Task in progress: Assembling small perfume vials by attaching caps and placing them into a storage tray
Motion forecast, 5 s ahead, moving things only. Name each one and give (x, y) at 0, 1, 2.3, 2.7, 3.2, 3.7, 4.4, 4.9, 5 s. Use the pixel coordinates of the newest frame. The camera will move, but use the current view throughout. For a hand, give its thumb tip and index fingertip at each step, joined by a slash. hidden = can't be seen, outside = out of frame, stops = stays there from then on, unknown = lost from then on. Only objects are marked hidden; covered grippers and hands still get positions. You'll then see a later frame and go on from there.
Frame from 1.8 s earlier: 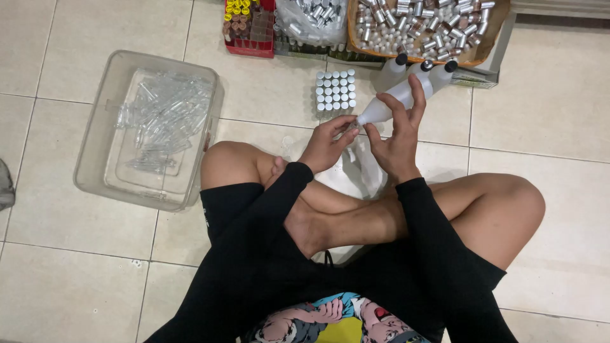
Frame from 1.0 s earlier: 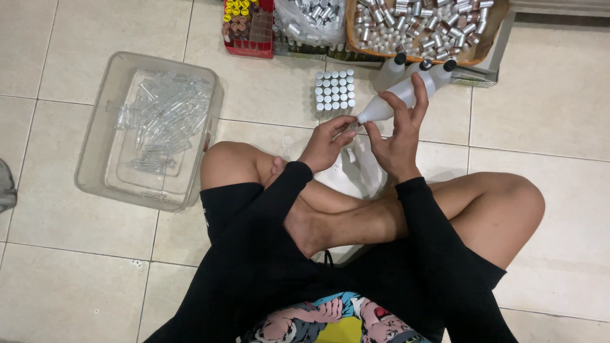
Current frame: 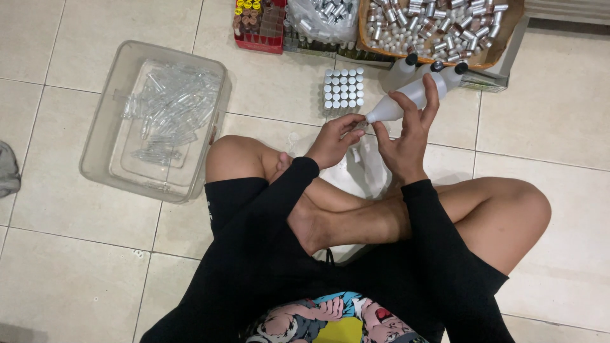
translucent plastic squeeze bottle: (408, 97) (408, 97) (410, 97) (410, 97) (396, 105) (402, 111) (413, 117) (410, 116) (408, 117)
small clear glass vial: (356, 128) (357, 128) (358, 128) (358, 128) (355, 126) (350, 117) (327, 116) stops
left hand: (363, 132)/(368, 120) (364, 132)/(368, 119) (364, 131)/(367, 119) (364, 132)/(368, 119) (363, 130)/(366, 118) (352, 122)/(356, 110) (331, 121)/(333, 111) stops
right hand: (373, 117)/(390, 93) (374, 116)/(392, 93) (375, 116)/(393, 93) (376, 116)/(393, 93) (369, 121)/(390, 93) (414, 99)/(417, 97) (407, 108)/(421, 110) (401, 116)/(422, 110) (400, 123)/(426, 112)

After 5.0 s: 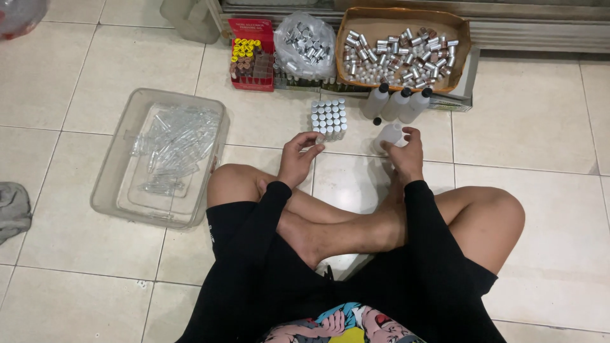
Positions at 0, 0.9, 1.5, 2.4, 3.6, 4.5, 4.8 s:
small clear glass vial: (318, 140) (319, 142) (319, 140) (321, 142) (321, 143) (352, 157) (360, 150)
small white roller-ball insert: hidden hidden hidden hidden (379, 63) (382, 131) (379, 135)
left hand: (323, 146)/(322, 135) (323, 147)/(323, 139) (324, 144)/(324, 136) (326, 146)/(326, 137) (326, 148)/(325, 139) (355, 163)/(356, 152) (363, 156)/(365, 147)
right hand: (382, 142)/(405, 131) (407, 66)/(400, 62) (374, 71)/(373, 67) (376, 69)/(375, 74) (381, 64)/(379, 61) (386, 133)/(381, 125) (385, 135)/(378, 128)

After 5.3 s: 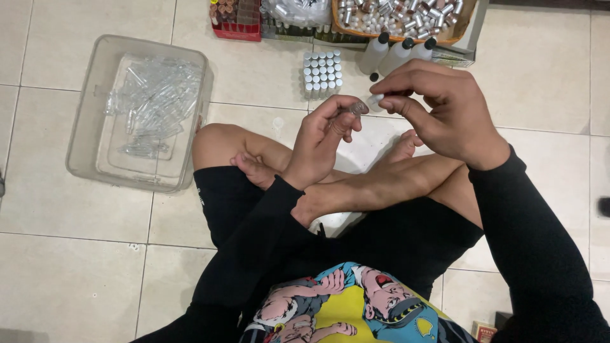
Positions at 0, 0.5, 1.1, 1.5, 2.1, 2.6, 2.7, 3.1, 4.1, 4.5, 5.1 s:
small clear glass vial: (356, 110) (352, 114) (349, 119) (343, 123) (332, 131) (323, 134) (323, 133) (322, 140) (282, 102) (270, 93) (270, 94)
small white roller-ball insert: (376, 99) (363, 109) (361, 116) (350, 121) (339, 129) (329, 133) (333, 132) (343, 138) (290, 96) (274, 87) (278, 89)
left hand: (351, 112)/(362, 109) (340, 109)/(361, 124) (344, 112)/(356, 129) (340, 117)/(351, 128) (328, 121)/(335, 138) (322, 124)/(325, 139) (321, 123)/(324, 142) (316, 109)/(332, 135) (273, 87)/(284, 109) (264, 83)/(274, 90) (266, 82)/(270, 96)
right hand: (384, 97)/(375, 90) (371, 109)/(361, 100) (369, 111)/(361, 109) (361, 120)/(361, 131) (341, 128)/(351, 142) (332, 133)/(333, 141) (334, 133)/(333, 132) (346, 143)/(350, 138) (337, 96)/(340, 95) outside outside

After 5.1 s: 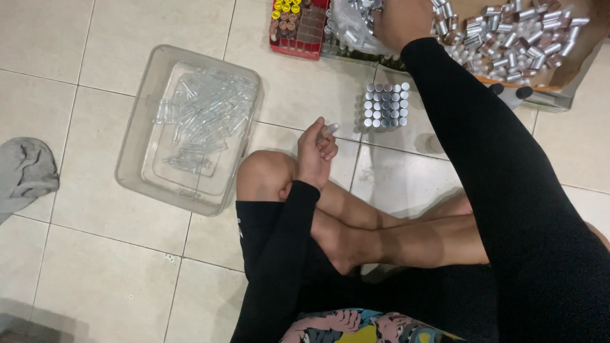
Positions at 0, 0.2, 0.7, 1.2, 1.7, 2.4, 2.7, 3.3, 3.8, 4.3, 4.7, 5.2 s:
small clear glass vial: (325, 132) (327, 133) (328, 131) (350, 150) (358, 158) (354, 177) (356, 173) (365, 185) (380, 196) (391, 191) (395, 203) (392, 214)
small white roller-ball insert: (334, 128) (335, 129) (335, 127) (360, 148) (371, 160) (368, 178) hidden hidden hidden hidden hidden hidden
silver metal cap: hidden hidden (378, 17) (412, 177) (401, 170) (377, 182) (380, 176) (396, 189) (411, 202) (420, 199) (424, 212) (420, 220)
left hand: (322, 119)/(324, 135) (323, 121)/(321, 137) (323, 119)/(323, 134) (349, 133)/(350, 152) (353, 146)/(351, 159) (364, 177)/(361, 168) (358, 170)/(356, 162) (372, 184)/(369, 172) (390, 195)/(385, 181) (400, 196)/(397, 181) (403, 208)/(400, 188) (399, 217)/(397, 201)
right hand: (377, 8)/(388, 11) (378, 2)/(379, 3) (386, 16)/(388, 6) (415, 183)/(415, 172) (401, 175)/(407, 162) (382, 181)/(385, 173) (377, 184)/(383, 168) (391, 196)/(396, 178) (409, 214)/(416, 200) (419, 203)/(422, 194) (419, 226)/(432, 196) (419, 232)/(426, 208)

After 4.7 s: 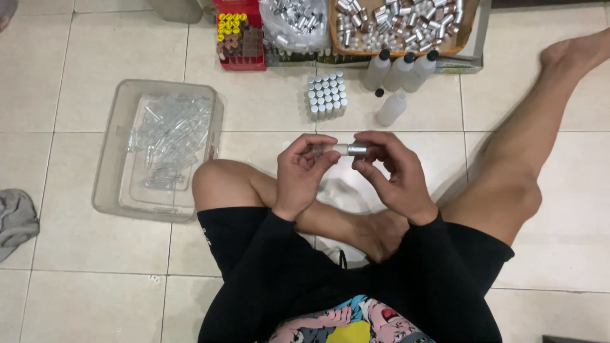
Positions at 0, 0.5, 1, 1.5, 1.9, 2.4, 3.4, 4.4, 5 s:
small clear glass vial: (332, 150) (339, 168) (334, 161) (345, 159) (405, 133) (372, 154) (361, 163) (348, 162) (355, 159)
silver metal cap: (357, 151) (363, 168) (359, 161) (364, 153) (434, 124) (387, 144) (376, 151) (363, 152) (370, 148)
left hand: (340, 152)/(334, 137) (346, 170)/(342, 157) (345, 166)/(338, 151) (354, 164)/(348, 157) (285, 145)/(285, 118) (294, 155)/(313, 131) (309, 157)/(324, 130) (322, 145)/(331, 120) (307, 148)/(322, 127)
right hand: (356, 164)/(358, 133) (364, 176)/(365, 154) (363, 169)/(359, 155) (366, 155)/(363, 134) (424, 131)/(438, 105) (376, 159)/(386, 122) (359, 170)/(377, 128) (346, 164)/(361, 131) (352, 161)/(367, 128)

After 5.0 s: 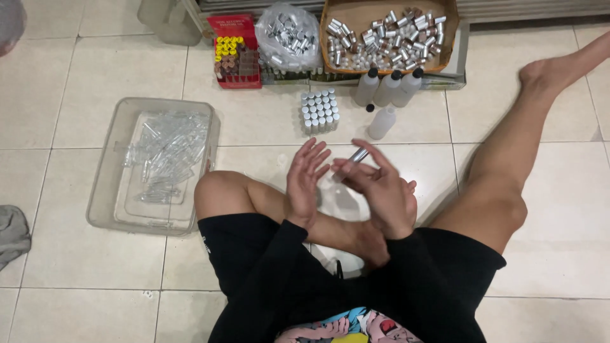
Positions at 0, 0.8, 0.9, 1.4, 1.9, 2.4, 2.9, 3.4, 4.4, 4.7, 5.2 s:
small clear glass vial: (346, 167) (384, 153) (330, 173) (349, 164) (367, 155) (392, 142) (385, 143) (399, 138) (363, 151) (331, 176) (349, 173)
silver metal cap: (359, 155) (410, 150) (346, 166) (371, 159) (391, 149) (422, 137) (416, 138) (429, 133) (388, 144) (348, 170) (370, 169)
left hand: (299, 157)/(314, 137) (280, 154)/(292, 126) (315, 150)/(321, 121) (286, 149)/(294, 119) (273, 150)/(279, 123) (257, 152)/(263, 124) (265, 154)/(268, 127) (270, 153)/(283, 126) (281, 154)/(272, 127) (311, 150)/(297, 121) (308, 151)/(298, 124)
right hand: (343, 168)/(356, 137) (392, 152)/(419, 133) (357, 163)/(380, 138) (350, 165)/(376, 141) (369, 153)/(393, 132) (398, 139)/(425, 119) (406, 135)/(413, 127) (419, 126)/(422, 124) (375, 142)/(382, 129) (336, 171)/(345, 160) (346, 167)/(360, 155)

